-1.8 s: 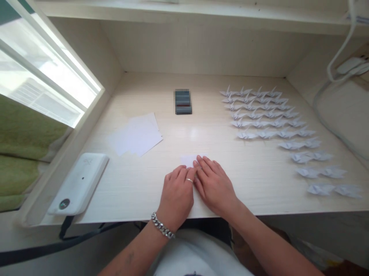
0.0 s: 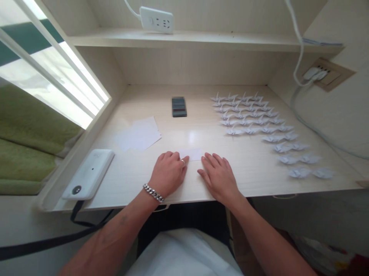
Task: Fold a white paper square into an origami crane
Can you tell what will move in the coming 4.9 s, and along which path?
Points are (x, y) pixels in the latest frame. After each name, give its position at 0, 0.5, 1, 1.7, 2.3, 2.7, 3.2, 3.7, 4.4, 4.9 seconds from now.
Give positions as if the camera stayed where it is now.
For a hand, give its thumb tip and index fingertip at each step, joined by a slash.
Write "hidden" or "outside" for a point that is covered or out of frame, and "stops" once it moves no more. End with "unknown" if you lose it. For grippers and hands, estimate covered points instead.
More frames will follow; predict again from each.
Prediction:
white paper sheet being folded: (191, 155) (200, 156) (190, 143) (183, 136) (184, 137) (185, 136) (184, 140) (182, 143) (180, 140) (179, 146)
left hand: (186, 165)/(187, 161) (195, 160)/(197, 159) (186, 135)/(184, 140) (178, 130)/(177, 135) (178, 133)/(180, 132) (178, 134)/(178, 133) (184, 136)/(180, 135) (183, 138)/(183, 139) (180, 133)/(180, 136) (185, 140)/(183, 140)
right hand: (201, 170)/(202, 158) (205, 166)/(201, 159) (198, 136)/(199, 146) (192, 126)/(194, 134) (191, 131)/(191, 132) (190, 136)/(188, 137) (185, 138)/(186, 140) (186, 136)/(189, 138) (188, 134)/(190, 136) (185, 139)/(186, 141)

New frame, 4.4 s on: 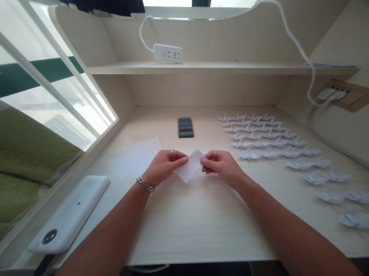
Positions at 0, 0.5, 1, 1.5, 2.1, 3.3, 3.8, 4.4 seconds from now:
white paper sheet being folded: (190, 166) (189, 175) (188, 173) (188, 175) (188, 175) (189, 173) stops
left hand: (189, 159)/(189, 161) (196, 167)/(193, 167) (192, 163)/(195, 162) (195, 165)/(195, 163) (193, 164)/(194, 167) (193, 164)/(196, 161) (196, 164)/(193, 160) (195, 163)/(192, 160)

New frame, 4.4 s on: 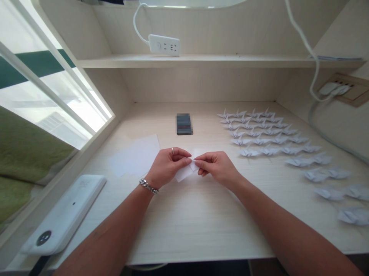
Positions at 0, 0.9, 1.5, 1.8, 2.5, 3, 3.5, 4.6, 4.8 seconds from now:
left hand: (193, 161)/(190, 158) (194, 161)/(190, 159) (193, 163)/(191, 159) (194, 166)/(193, 160) (193, 159)/(192, 160) (192, 159)/(190, 159) (191, 160)/(189, 158) (188, 152)/(191, 153) (181, 147)/(183, 148)

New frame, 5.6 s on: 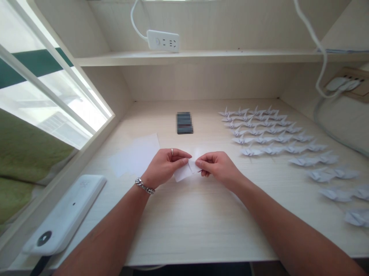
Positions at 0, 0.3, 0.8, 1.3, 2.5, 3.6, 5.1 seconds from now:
white paper sheet being folded: (187, 169) (187, 170) (187, 170) (186, 169) (186, 163) (186, 171) (183, 182)
left hand: (191, 161)/(191, 159) (191, 160)/(191, 159) (194, 162)/(191, 160) (190, 156)/(191, 154) (191, 159)/(188, 155) (191, 158)/(194, 153) (194, 168)/(193, 174)

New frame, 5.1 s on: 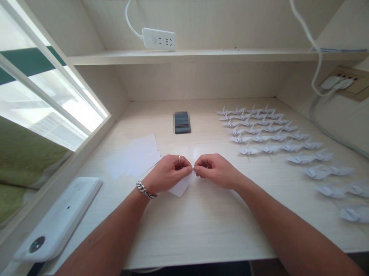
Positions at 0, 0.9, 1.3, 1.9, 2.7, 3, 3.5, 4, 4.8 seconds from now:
white paper sheet being folded: (182, 183) (187, 169) (193, 167) (192, 170) (189, 171) (189, 171) (188, 172) (189, 170) (188, 168)
left hand: (192, 168)/(192, 175) (186, 159)/(184, 165) (184, 159)/(185, 160) (191, 166)/(191, 167) (189, 164)/(190, 163) (189, 161)/(189, 158) (191, 162)/(189, 157) (192, 163)/(190, 153) (191, 158)/(189, 153)
right hand: (196, 170)/(196, 175) (202, 152)/(202, 156) (199, 157)/(199, 152) (194, 164)/(195, 166) (192, 162)/(189, 161) (192, 164)/(191, 162) (190, 165)/(191, 165) (191, 163)/(191, 162) (191, 162)/(191, 162)

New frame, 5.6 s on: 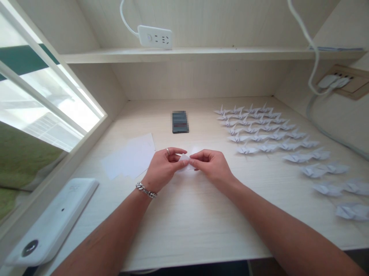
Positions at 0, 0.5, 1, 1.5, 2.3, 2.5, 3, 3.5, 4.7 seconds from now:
left hand: (190, 162)/(187, 154) (189, 159)/(186, 154) (187, 158)/(188, 153) (188, 160)/(186, 153) (188, 160)/(185, 152) (188, 159)/(185, 152) (190, 160)/(187, 154) (188, 155)/(185, 160) (187, 152)/(186, 156)
right hand: (189, 160)/(190, 158) (191, 158)/(191, 162) (189, 165)/(191, 166) (189, 160)/(191, 165) (190, 160)/(194, 169) (191, 159)/(194, 169) (192, 161)/(195, 171) (191, 161)/(193, 167) (191, 156)/(190, 159)

